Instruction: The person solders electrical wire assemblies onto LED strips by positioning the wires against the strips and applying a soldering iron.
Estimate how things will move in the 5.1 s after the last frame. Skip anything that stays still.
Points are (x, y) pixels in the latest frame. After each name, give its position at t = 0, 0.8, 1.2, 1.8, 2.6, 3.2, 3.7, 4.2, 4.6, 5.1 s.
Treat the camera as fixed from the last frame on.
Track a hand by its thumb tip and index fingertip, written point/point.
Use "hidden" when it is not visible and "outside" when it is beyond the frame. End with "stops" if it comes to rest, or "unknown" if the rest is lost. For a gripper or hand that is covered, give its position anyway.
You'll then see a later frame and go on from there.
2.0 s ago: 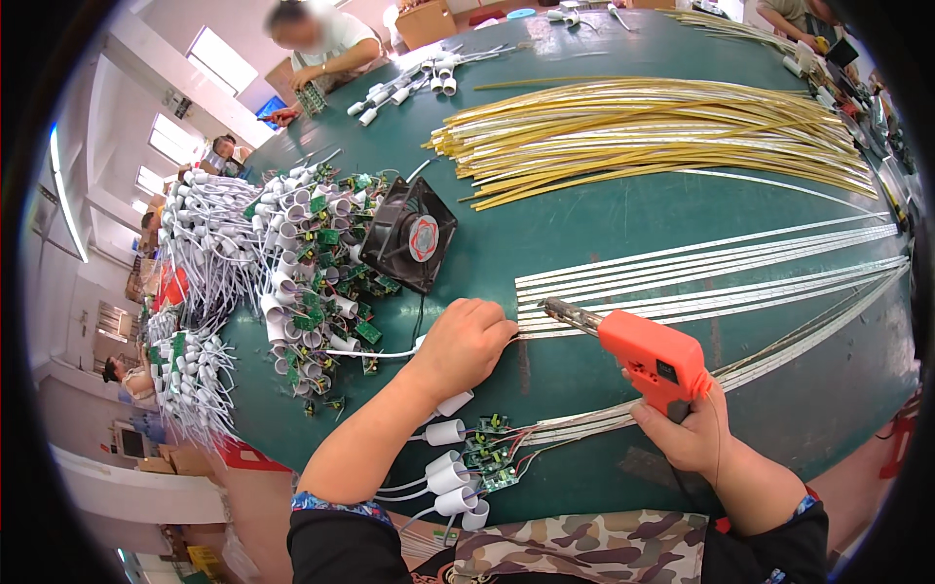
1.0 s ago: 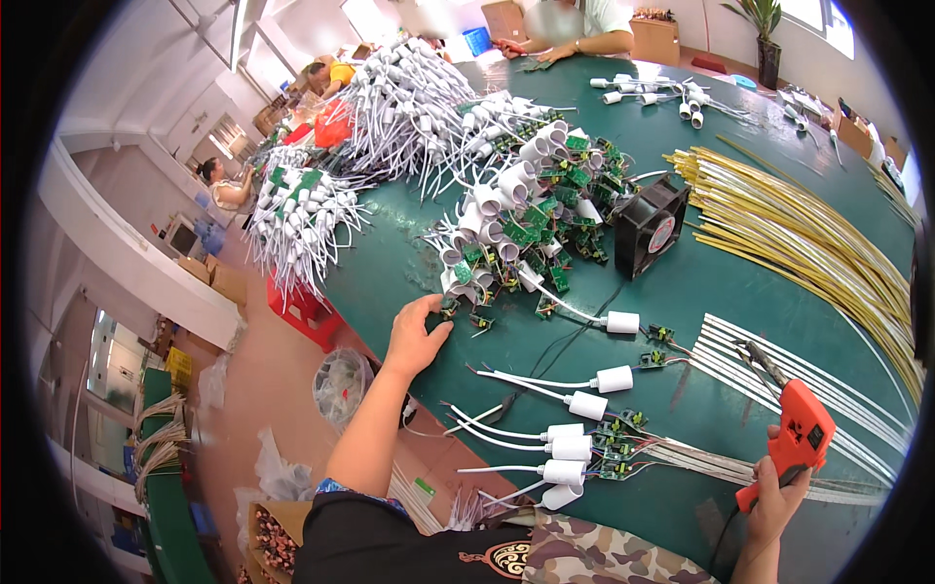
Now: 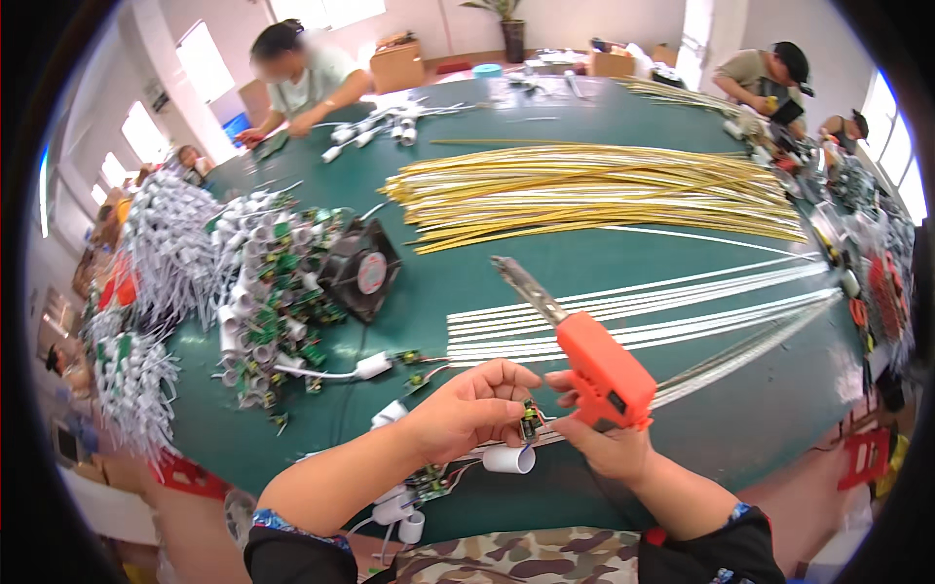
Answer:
orange soldering gun: (602, 368) (619, 359) (642, 335) (654, 337) (616, 353) (565, 379) (544, 388) (556, 384) (563, 382) (573, 384)
white socket with circuit board and wires: (517, 444) (543, 449) (500, 462) (442, 424) (393, 387) hidden hidden hidden hidden (397, 382)
left hand: (514, 406)/(534, 383) (556, 434)/(561, 399) (523, 424)/(535, 414) (335, 358)/(329, 356) (444, 351)/(436, 355) (445, 353)/(436, 358) (446, 355)/(436, 359) (446, 355)/(435, 360) (443, 357)/(433, 360) (433, 360)/(434, 347)
right hand: (553, 429)/(568, 355) (567, 413)/(579, 371) (583, 402)/(589, 373) (601, 396)/(607, 381) (583, 410)/(583, 372) (549, 426)/(552, 380) (534, 430)/(542, 379) (542, 429)/(549, 384) (548, 429)/(554, 385) (564, 427)/(564, 377)

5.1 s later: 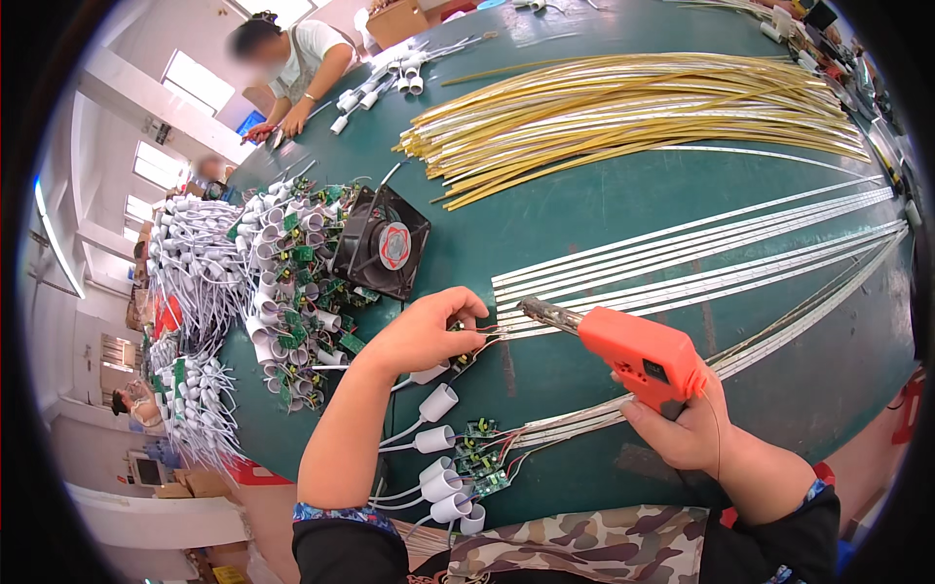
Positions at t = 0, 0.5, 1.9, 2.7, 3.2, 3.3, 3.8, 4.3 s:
white socket with circuit board and wires: (441, 366) (460, 362) hidden (446, 369) (460, 365) (461, 365) (438, 368) (446, 369)

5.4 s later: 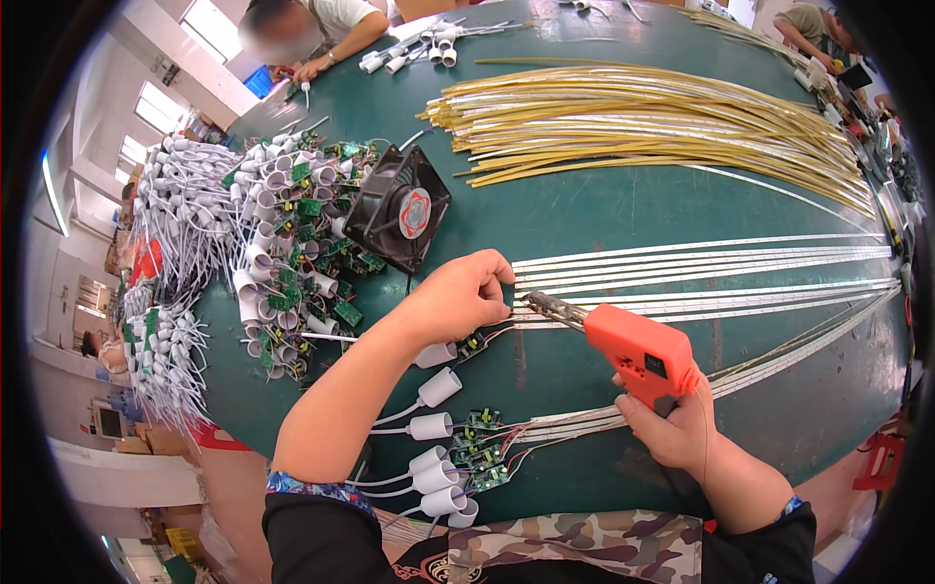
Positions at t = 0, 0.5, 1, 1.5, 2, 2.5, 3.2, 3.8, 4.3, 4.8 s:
white socket with circuit board and wires: (440, 352) (439, 352) (440, 353) (441, 351) (438, 351) (457, 352) (465, 349) (372, 366) (365, 363) (363, 363)
left hand: (502, 313)/(504, 286) (501, 314)/(510, 283) (499, 313)/(510, 283) (500, 314)/(509, 283) (499, 313)/(502, 284) (491, 312)/(494, 302) (504, 328)/(501, 321) (499, 323)/(506, 315) stops

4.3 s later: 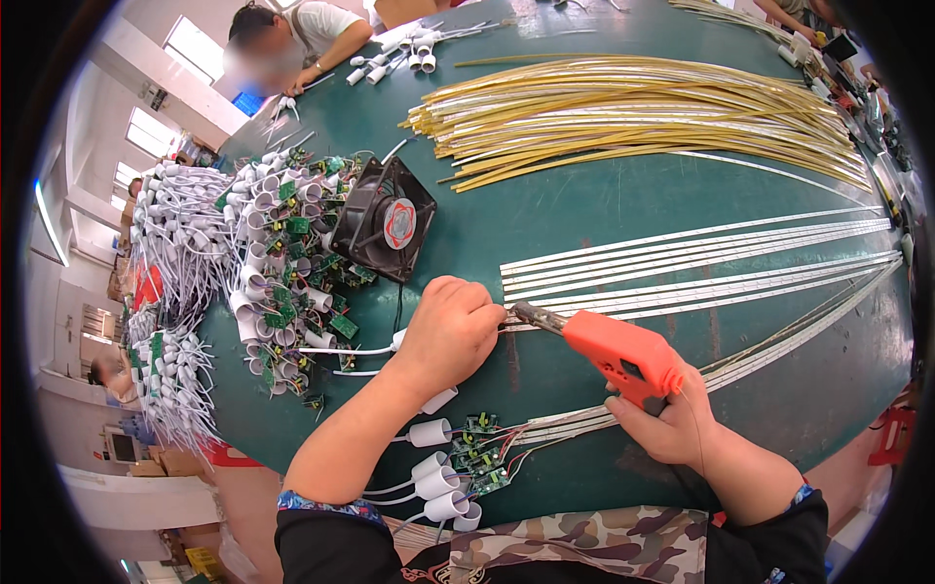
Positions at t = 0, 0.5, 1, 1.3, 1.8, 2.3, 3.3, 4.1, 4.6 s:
orange soldering gun: (622, 355) (623, 356) (642, 346) (668, 342) (677, 333) (677, 330) (720, 320) (660, 397) (670, 413)
white socket with circuit board and wires: (362, 374) (360, 374) (358, 373) (367, 376) (431, 360) stops
white socket with circuit board and wires: hidden hidden hidden hidden hidden hidden (407, 352) (594, 449) (588, 450)
right hand: (612, 407)/(616, 344) (613, 408)/(618, 345) (632, 397)/(628, 340) (654, 400)/(654, 339) (659, 389)/(666, 329) (659, 390)/(666, 323) (683, 384)/(672, 346) (635, 403)/(689, 333) (631, 412)/(679, 368)

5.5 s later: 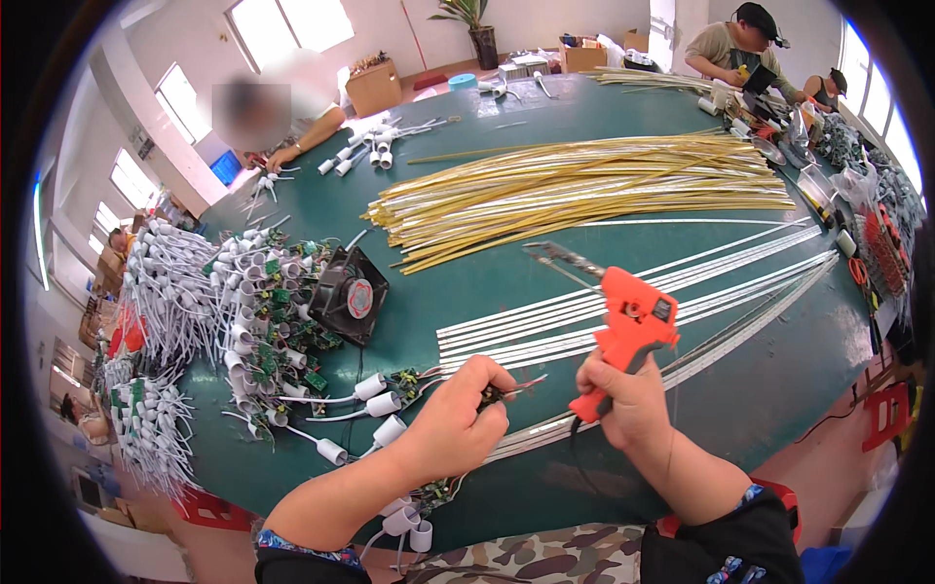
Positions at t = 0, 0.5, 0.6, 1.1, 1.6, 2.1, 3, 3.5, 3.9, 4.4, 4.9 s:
orange soldering gun: (634, 318) (633, 317) (629, 321) (620, 326) (620, 327) (611, 333) (542, 374) (533, 385) (538, 384) (542, 380) (552, 377)
white socket with circuit board and wires: (492, 397) (336, 344) (369, 352) (407, 354) (407, 351) (405, 349) (435, 370) stops
left hand: (493, 407)/(507, 388) (339, 352)/(325, 317) (376, 364)/(363, 342) (414, 366)/(405, 351) (411, 363)/(413, 354) (409, 356)/(402, 350) (432, 367)/(434, 364) stops
right hand: (588, 365)/(599, 351) (587, 368)/(595, 354) (580, 374)/(588, 360) (576, 382)/(579, 361) (577, 384)/(579, 361) (572, 387)/(574, 363) (534, 417)/(527, 374) (527, 429)/(523, 393) (532, 429)/(530, 389) (539, 424)/(528, 387) (549, 422)/(539, 379)

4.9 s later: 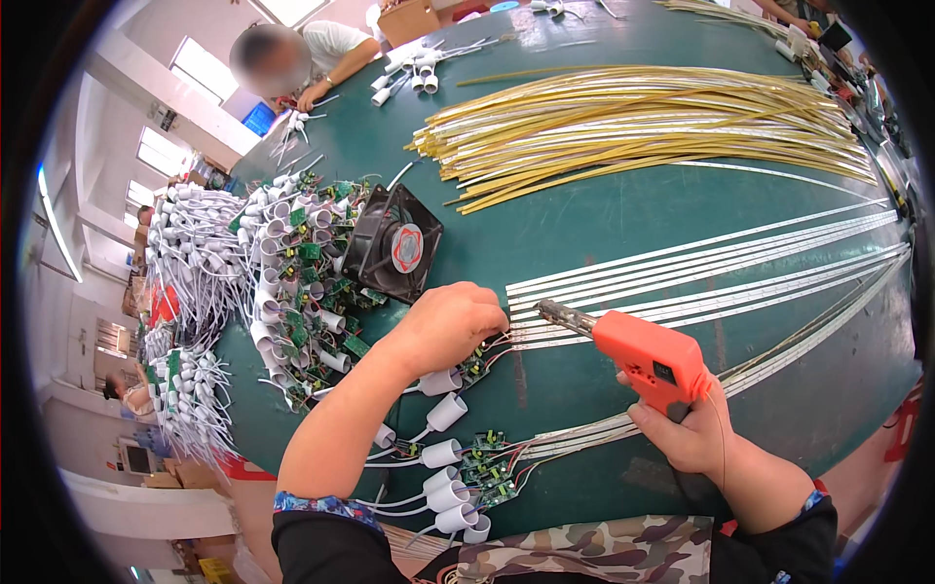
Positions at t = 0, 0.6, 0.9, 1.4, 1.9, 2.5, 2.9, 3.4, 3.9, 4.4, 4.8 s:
orange soldering gun: (650, 359) (654, 356) (652, 356) (628, 360) (622, 362) (626, 361) (616, 364) (634, 356) (642, 356) stops
left hand: (493, 333)/(499, 328) (483, 331)/(475, 321) (486, 330)/(488, 324) (489, 330)/(497, 323) (491, 330)/(496, 327) (490, 330)/(494, 328) (490, 330)/(493, 328) (490, 329)/(495, 329) (489, 329)/(496, 327) (491, 329)/(495, 326) (501, 330)/(503, 325)
right hand: (641, 415)/(635, 361) (637, 411)/(641, 359) (639, 411)/(639, 358) (616, 412)/(616, 359) (610, 415)/(612, 357) (615, 415)/(617, 359) (606, 415)/(607, 356) (621, 413)/(623, 357) (627, 414)/(630, 363) (634, 417)/(642, 350) (631, 418)/(638, 351)

